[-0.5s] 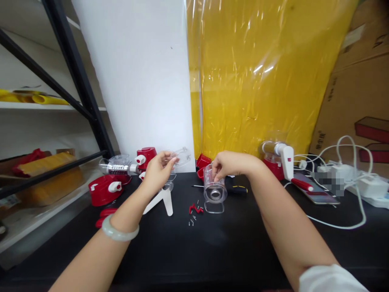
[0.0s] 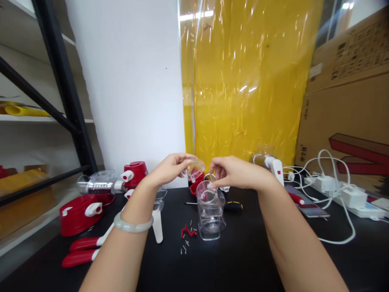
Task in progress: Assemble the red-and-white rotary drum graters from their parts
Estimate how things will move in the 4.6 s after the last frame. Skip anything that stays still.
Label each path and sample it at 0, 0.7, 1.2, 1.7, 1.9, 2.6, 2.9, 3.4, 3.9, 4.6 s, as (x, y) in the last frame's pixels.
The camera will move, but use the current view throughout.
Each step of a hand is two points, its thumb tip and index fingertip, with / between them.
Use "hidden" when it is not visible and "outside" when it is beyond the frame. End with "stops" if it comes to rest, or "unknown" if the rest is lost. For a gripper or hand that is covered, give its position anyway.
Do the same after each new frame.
clear plastic hopper: (194, 167) (207, 168) (206, 169) (207, 183) (207, 185) (210, 189) (210, 191) (210, 193) (211, 195) (211, 197)
left hand: (193, 160)/(197, 157) (205, 167)/(202, 160) (203, 166)/(203, 162) (208, 177)/(210, 173) (209, 178)/(211, 173) (204, 178)/(206, 174) (202, 178)/(205, 176) (203, 179)/(206, 175) (209, 192)/(206, 185) (210, 201)/(206, 190)
right hand: (210, 189)/(212, 175) (205, 185)/(202, 161) (213, 187)/(196, 155) (208, 199)/(202, 172) (210, 201)/(196, 175) (215, 204)/(205, 179) (214, 209)/(204, 185) (218, 209)/(202, 184) (214, 204)/(210, 187) (215, 204)/(215, 185)

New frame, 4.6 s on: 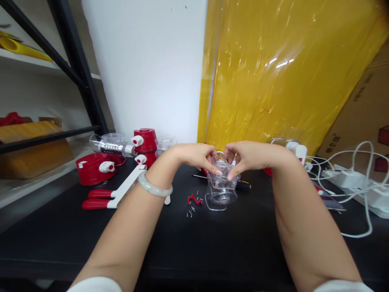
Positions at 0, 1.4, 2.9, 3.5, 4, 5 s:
clear plastic grater housing: (221, 191) (230, 197) stops
black and yellow screwdriver: (239, 184) (239, 184) (239, 184) (239, 184) (239, 184) (239, 171)
small silver screw: hidden hidden (194, 199) (194, 205) (191, 181) (186, 164)
left hand: (222, 176)/(217, 165) (199, 159)/(193, 156) (204, 194)/(195, 204) (203, 203)/(194, 207) (195, 183)/(188, 186) (187, 167)/(183, 165)
right hand: (227, 179)/(227, 162) (194, 220)/(193, 221) (200, 211)/(190, 212) (199, 213)/(190, 212) (259, 154)/(254, 152) (243, 175)/(243, 172)

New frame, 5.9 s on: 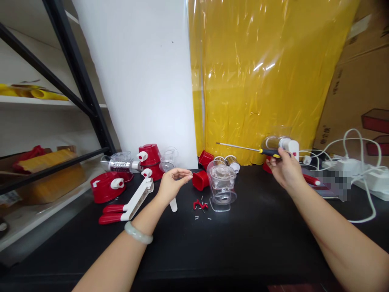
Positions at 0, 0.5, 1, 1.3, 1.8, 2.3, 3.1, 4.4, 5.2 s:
black and yellow screwdriver: (261, 151) (260, 162) (257, 164) (255, 165) (252, 164) (251, 165) (254, 163) (289, 122) (287, 124)
small silver screw: (192, 173) (200, 175) (201, 178) (200, 179) (198, 178) (199, 178) (197, 178) (242, 167) (245, 170)
left hand: (193, 177)/(189, 174) (200, 182)/(198, 178) (201, 182)/(198, 177) (201, 182)/(199, 178) (199, 180)/(197, 176) (199, 181)/(199, 175) (200, 185)/(194, 165) (228, 200)/(212, 173) (228, 202)/(209, 173)
right hand: (277, 148)/(279, 153) (282, 151)/(286, 153) (279, 153)/(283, 153) (277, 155)/(282, 153) (272, 159)/(280, 152) (271, 160)/(278, 152) (274, 157)/(280, 151) (319, 82)/(319, 77) (316, 88)/(317, 79)

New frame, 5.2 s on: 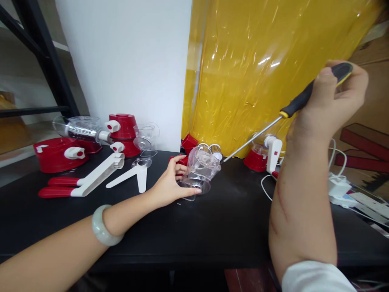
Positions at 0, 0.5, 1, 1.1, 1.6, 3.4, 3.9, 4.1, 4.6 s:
black and yellow screwdriver: (284, 114) (281, 115) (269, 118) (268, 118) (267, 120) (263, 121) (258, 121) stops
small silver screw: (225, 161) (225, 161) (219, 167) (219, 167) (220, 169) hidden hidden hidden hidden
right hand: (325, 77)/(328, 68) (319, 78)/(324, 68) (300, 79)/(303, 70) (299, 80)/(302, 70) (294, 80)/(301, 71) (296, 76)/(289, 79) unknown

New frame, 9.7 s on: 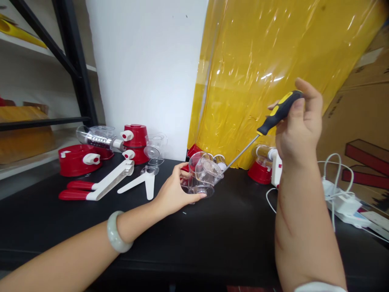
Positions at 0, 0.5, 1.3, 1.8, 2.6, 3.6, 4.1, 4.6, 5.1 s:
clear plastic grater housing: (200, 178) (199, 178) (200, 178) (196, 173) (186, 165) (199, 178) (192, 177) (198, 180) (202, 183)
clear plastic hopper: (210, 170) (209, 169) (209, 170) (207, 168) (200, 161) (210, 171) (199, 158) (199, 163) (206, 165)
black and yellow screwdriver: (260, 132) (264, 137) (262, 138) (259, 138) (254, 137) (271, 141) (321, 138) (239, 160) (229, 167)
left hand: (203, 195)/(189, 165) (202, 194)/(188, 165) (203, 196)/(188, 165) (201, 191)/(183, 162) (194, 183)/(177, 154) (200, 195)/(187, 161) (195, 179)/(185, 161) (203, 189)/(195, 168) (205, 196)/(195, 169)
right hand: (299, 103)/(297, 85) (291, 104)/(288, 102) (286, 105)/(292, 106) (281, 108)/(287, 110) (275, 113)/(281, 117) (309, 102)/(300, 112) outside/(371, 110) (251, 119)/(247, 128) (235, 128)/(233, 137)

